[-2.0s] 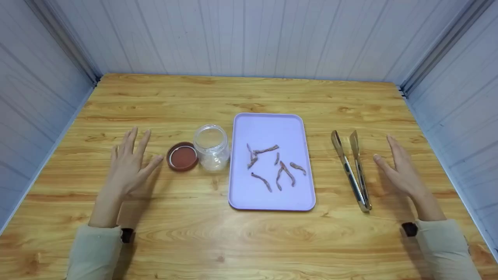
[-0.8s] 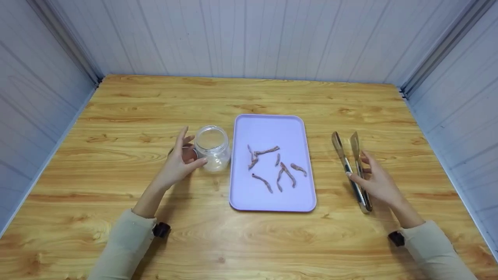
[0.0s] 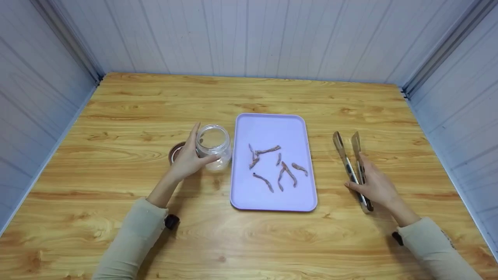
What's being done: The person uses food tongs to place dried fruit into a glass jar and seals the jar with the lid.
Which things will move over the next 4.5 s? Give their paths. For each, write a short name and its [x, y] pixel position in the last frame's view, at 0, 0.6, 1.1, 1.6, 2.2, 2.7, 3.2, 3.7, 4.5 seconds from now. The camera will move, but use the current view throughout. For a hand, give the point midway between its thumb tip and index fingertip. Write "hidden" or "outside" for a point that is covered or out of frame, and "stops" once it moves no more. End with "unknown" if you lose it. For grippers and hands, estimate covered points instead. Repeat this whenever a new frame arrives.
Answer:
metal food tongs: [353, 170] [352, 159] [359, 157] [359, 153] [350, 152] [330, 160] [315, 164] stops
right hand: [350, 166] [359, 164] [366, 164] [368, 160] [359, 157] [340, 164] [326, 168] stops

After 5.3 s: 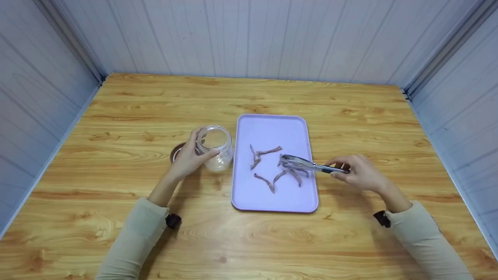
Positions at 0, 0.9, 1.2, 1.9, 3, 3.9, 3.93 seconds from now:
metal food tongs: [314, 166] [317, 146] [311, 138] [289, 117] [241, 122] [263, 124] [265, 124]
curved dried fruit strip: [294, 174] [293, 154] [286, 146] [263, 126] [218, 128] hidden hidden
right hand: [326, 170] [329, 151] [322, 143] [301, 123] [254, 127] [274, 128] [276, 129]

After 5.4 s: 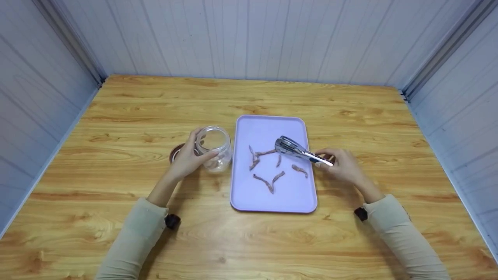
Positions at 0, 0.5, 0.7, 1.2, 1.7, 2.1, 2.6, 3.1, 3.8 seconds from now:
metal food tongs: [304, 154] [304, 154] [303, 154] [310, 150] [318, 139] [315, 129] [307, 124] [287, 125] [261, 132]
long straight dried fruit strip: [268, 152] [266, 149] [267, 148] [271, 145] [274, 133] [268, 124] [258, 121] [238, 126] [224, 140]
right hand: [313, 159] [311, 160] [312, 161] [320, 156] [328, 145] [326, 134] [319, 129] [300, 129] [273, 134]

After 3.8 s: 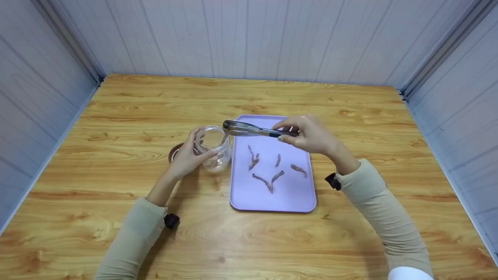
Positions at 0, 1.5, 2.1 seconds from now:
metal food tongs: [261, 131] [310, 135] [310, 154]
right hand: [273, 134] [322, 138] [321, 157]

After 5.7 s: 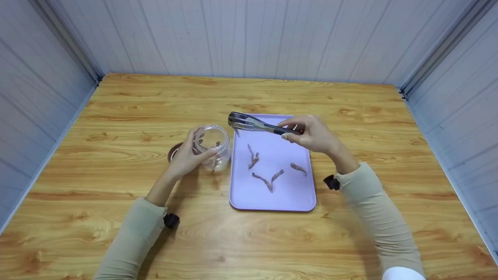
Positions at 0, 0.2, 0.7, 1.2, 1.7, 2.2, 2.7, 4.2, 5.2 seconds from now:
metal food tongs: [265, 127] [256, 127] [243, 130] [245, 130] [269, 130] [291, 137] [312, 148] [312, 171] [314, 167]
short dried fruit strip: [237, 132] [228, 131] [215, 135] hidden hidden hidden hidden hidden hidden
right hand: [278, 131] [269, 131] [255, 134] [257, 134] [282, 135] [303, 142] [324, 152] [325, 174] [328, 171]

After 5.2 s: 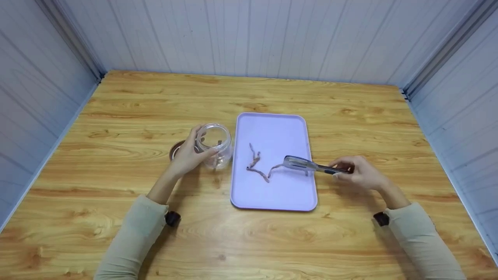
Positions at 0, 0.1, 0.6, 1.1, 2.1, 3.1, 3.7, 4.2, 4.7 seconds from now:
metal food tongs: [316, 166] [318, 165] [321, 157] [317, 149] [292, 127] [261, 113] [254, 127] [271, 126] [300, 138]
bent dried fruit strip: [275, 167] [275, 166] [277, 158] [280, 154] [254, 134] [222, 120] hidden hidden hidden
right hand: [329, 171] [330, 170] [333, 161] [331, 153] [306, 132] [277, 119] [268, 130] [284, 131] [312, 143]

